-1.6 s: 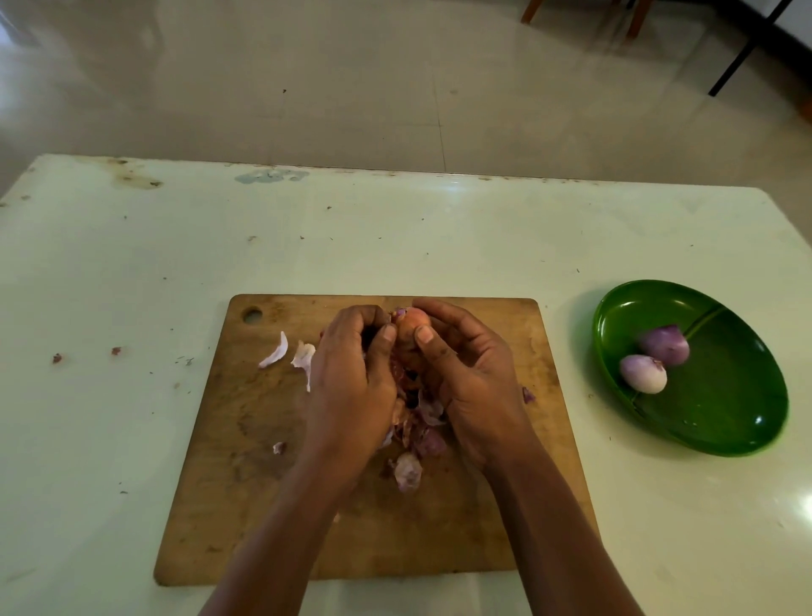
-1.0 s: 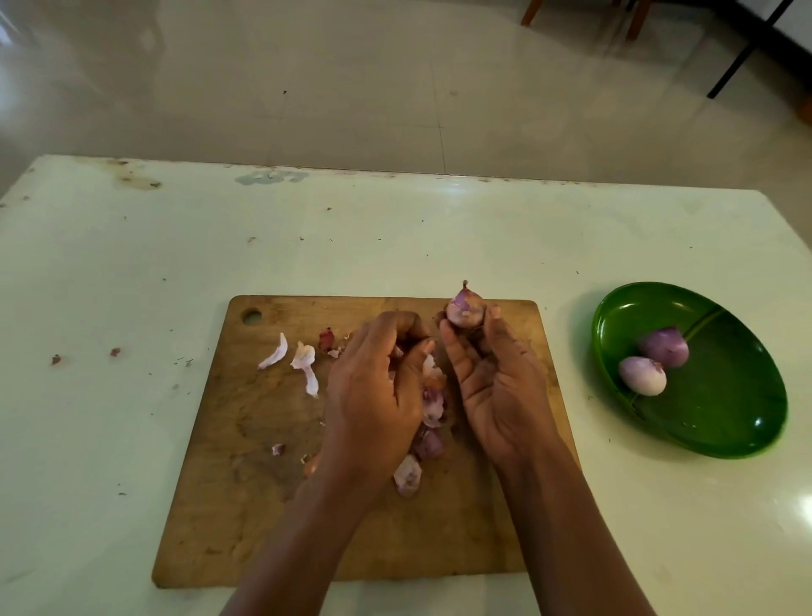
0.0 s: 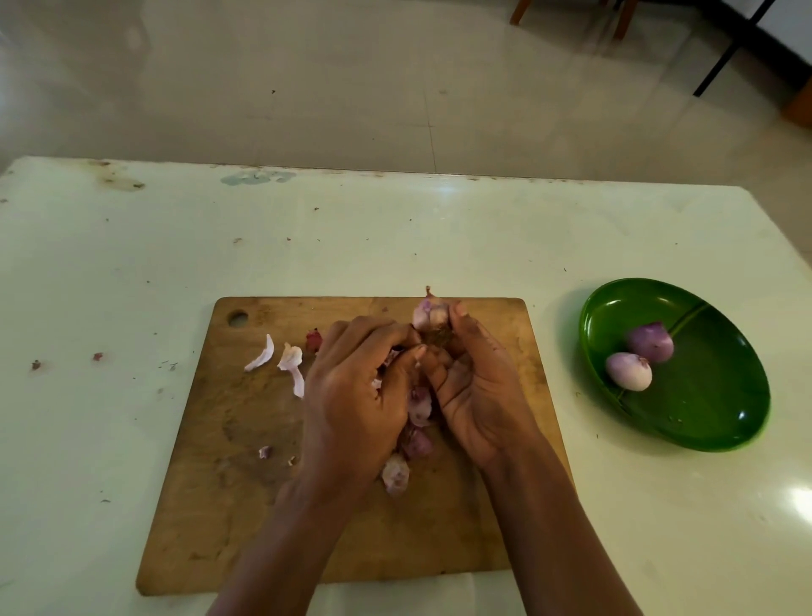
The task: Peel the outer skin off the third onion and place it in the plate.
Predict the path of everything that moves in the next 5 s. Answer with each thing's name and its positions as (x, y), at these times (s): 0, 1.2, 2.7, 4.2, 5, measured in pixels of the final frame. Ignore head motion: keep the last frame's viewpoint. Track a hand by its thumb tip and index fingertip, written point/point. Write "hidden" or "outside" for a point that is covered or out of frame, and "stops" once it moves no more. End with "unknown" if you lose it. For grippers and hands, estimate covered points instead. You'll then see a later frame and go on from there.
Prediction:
small red onion: (431, 314) (408, 345) (405, 334) (399, 335) (398, 332)
left hand: (410, 344)/(409, 327) (427, 369)/(407, 328) (405, 350)/(396, 318) (381, 338)/(374, 330) (384, 332)/(382, 321)
right hand: (453, 310)/(432, 311) (424, 333)/(393, 322) (396, 361)/(408, 321) (396, 370)/(399, 321) (401, 355)/(403, 324)

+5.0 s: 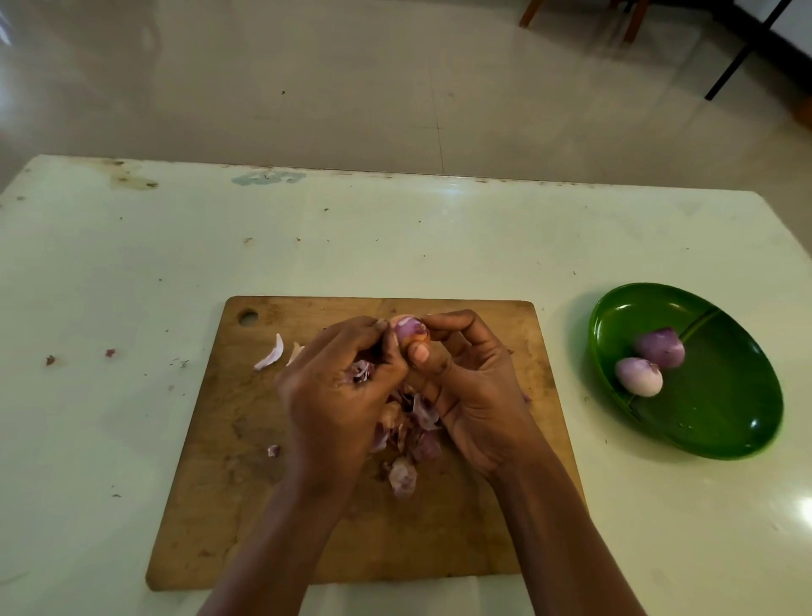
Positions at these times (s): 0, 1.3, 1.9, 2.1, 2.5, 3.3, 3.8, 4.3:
small red onion: (407, 333) (400, 338) (429, 324) (418, 326) (410, 331) (403, 344) (427, 327) (420, 329)
left hand: (393, 332)/(391, 321) (393, 348)/(374, 335) (377, 323)/(381, 322) (412, 322)/(399, 312) (402, 333)/(393, 322) (392, 358)/(373, 346) (392, 326)/(398, 313) (420, 338)/(411, 316)
right hand: (410, 356)/(412, 325) (396, 351)/(404, 324) (443, 334)/(427, 305) (429, 341)/(421, 307) (411, 355)/(411, 315) (397, 356)/(404, 324) (433, 335)/(427, 308) (422, 345)/(418, 309)

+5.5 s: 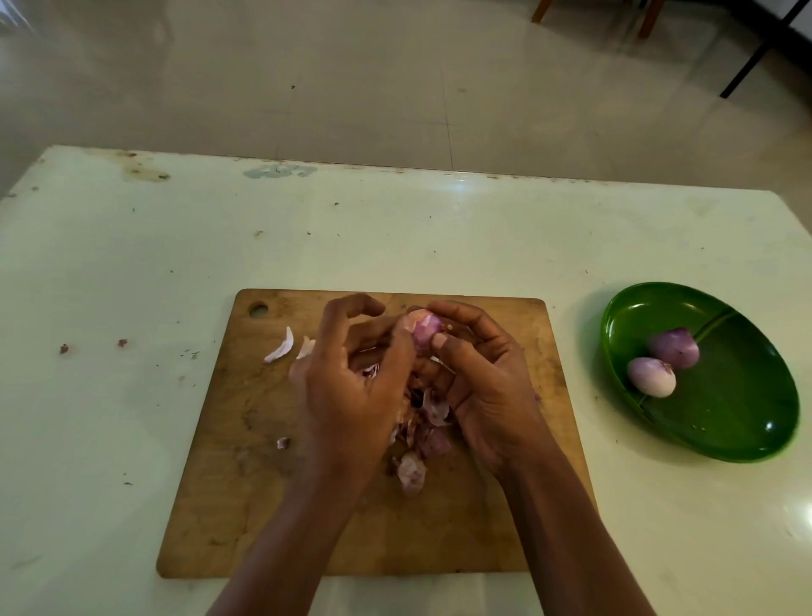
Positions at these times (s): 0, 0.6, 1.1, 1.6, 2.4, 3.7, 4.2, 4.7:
small red onion: (421, 328) (444, 325) (439, 318) (427, 324) (431, 325) (408, 336) (409, 333) (414, 333)
left hand: (411, 315)/(391, 302) (398, 334)/(383, 323) (426, 321)/(416, 307) (429, 332)/(412, 320) (418, 312)/(412, 303) (404, 346)/(393, 335) (403, 340)/(385, 332) (422, 330)/(395, 341)
right hand: (424, 336)/(422, 310) (435, 328)/(439, 308) (449, 324)/(442, 304) (433, 338)/(428, 305) (436, 330)/(427, 302) (415, 351)/(401, 308) (422, 346)/(405, 307) (422, 345)/(407, 311)

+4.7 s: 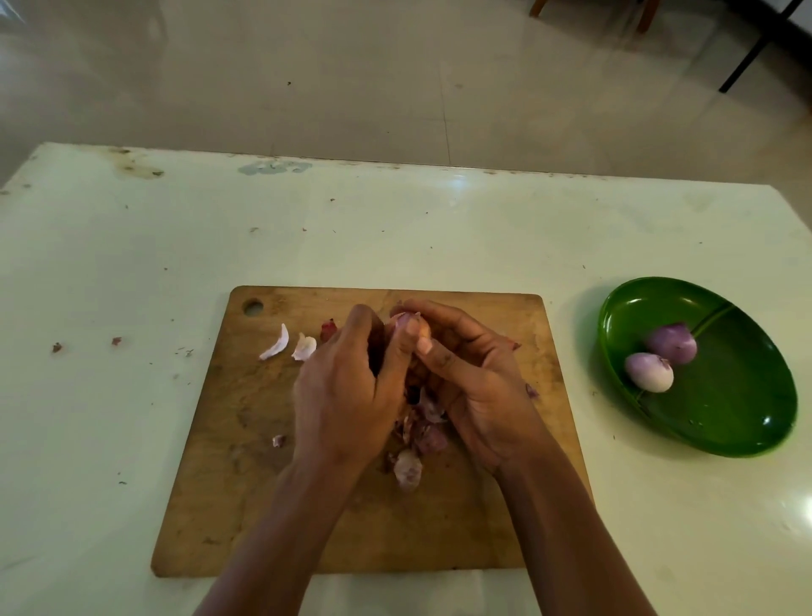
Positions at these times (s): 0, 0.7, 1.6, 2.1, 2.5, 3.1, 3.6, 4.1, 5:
small red onion: (409, 329) (450, 302) (416, 326) (410, 331) (423, 322) (426, 319) (419, 323) (413, 330) (412, 327)
left hand: (417, 326)/(389, 338) (375, 314)/(371, 348) (415, 324)/(404, 321) (413, 334)/(399, 330) (381, 330)/(390, 305) (391, 307)/(400, 304) (394, 322)/(398, 302) (417, 335)/(411, 308) (410, 325)/(393, 320)
right hand: (416, 341)/(402, 307) (465, 314)/(443, 301) (426, 332)/(415, 305) (420, 341)/(409, 309) (436, 324)/(417, 298) (425, 338)/(425, 299) (427, 331)/(409, 302) (414, 343)/(406, 307) (419, 332)/(404, 307)

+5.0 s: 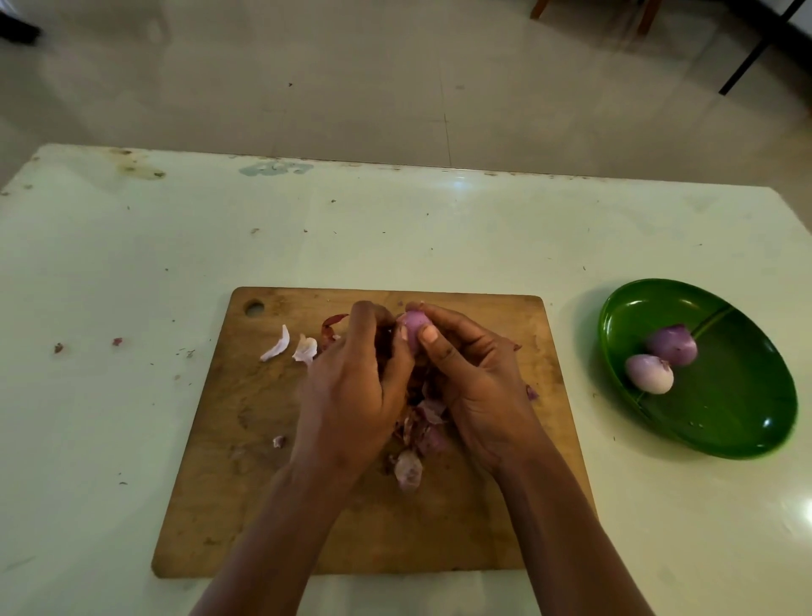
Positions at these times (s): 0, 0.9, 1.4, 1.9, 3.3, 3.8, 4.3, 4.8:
small red onion: (414, 329) (424, 319) (435, 309) (416, 323) (426, 322) (410, 334) (428, 316) (422, 329)
left hand: (412, 327)/(395, 322) (370, 307)/(375, 320) (391, 316)/(388, 295) (413, 335)/(396, 317) (423, 326)/(412, 292) (390, 335)/(389, 311) (353, 312)/(377, 315) (415, 333)/(411, 303)
right hand: (421, 334)/(405, 309) (442, 321)/(405, 298) (451, 322)/(429, 293) (423, 340)/(409, 304) (434, 349)/(423, 299) (412, 356)/(408, 308) (436, 339)/(432, 295) (414, 355)/(419, 306)

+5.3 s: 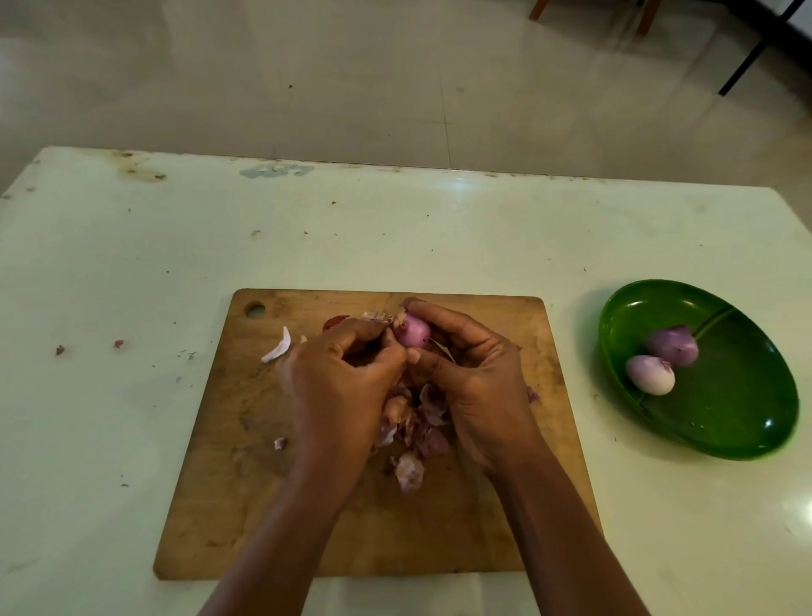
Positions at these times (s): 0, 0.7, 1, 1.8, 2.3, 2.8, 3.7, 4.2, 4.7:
small red onion: (411, 330) (419, 329) (413, 333) (427, 316) (421, 330) (424, 318) (446, 305) (433, 318) (414, 331)
left hand: (393, 329)/(397, 312) (409, 333)/(403, 302) (413, 339)/(404, 325) (390, 318)/(388, 309) (418, 335)/(410, 300) (413, 320)/(404, 299) (385, 330)/(374, 322) (392, 311)/(396, 298) (413, 335)/(403, 314)
right hand: (406, 361)/(410, 309) (413, 356)/(419, 308) (407, 356)/(410, 310) (441, 337)/(435, 297) (415, 352)/(417, 307) (423, 336)/(420, 299) (460, 319)/(446, 298) (443, 335)/(431, 301) (409, 357)/(412, 311)

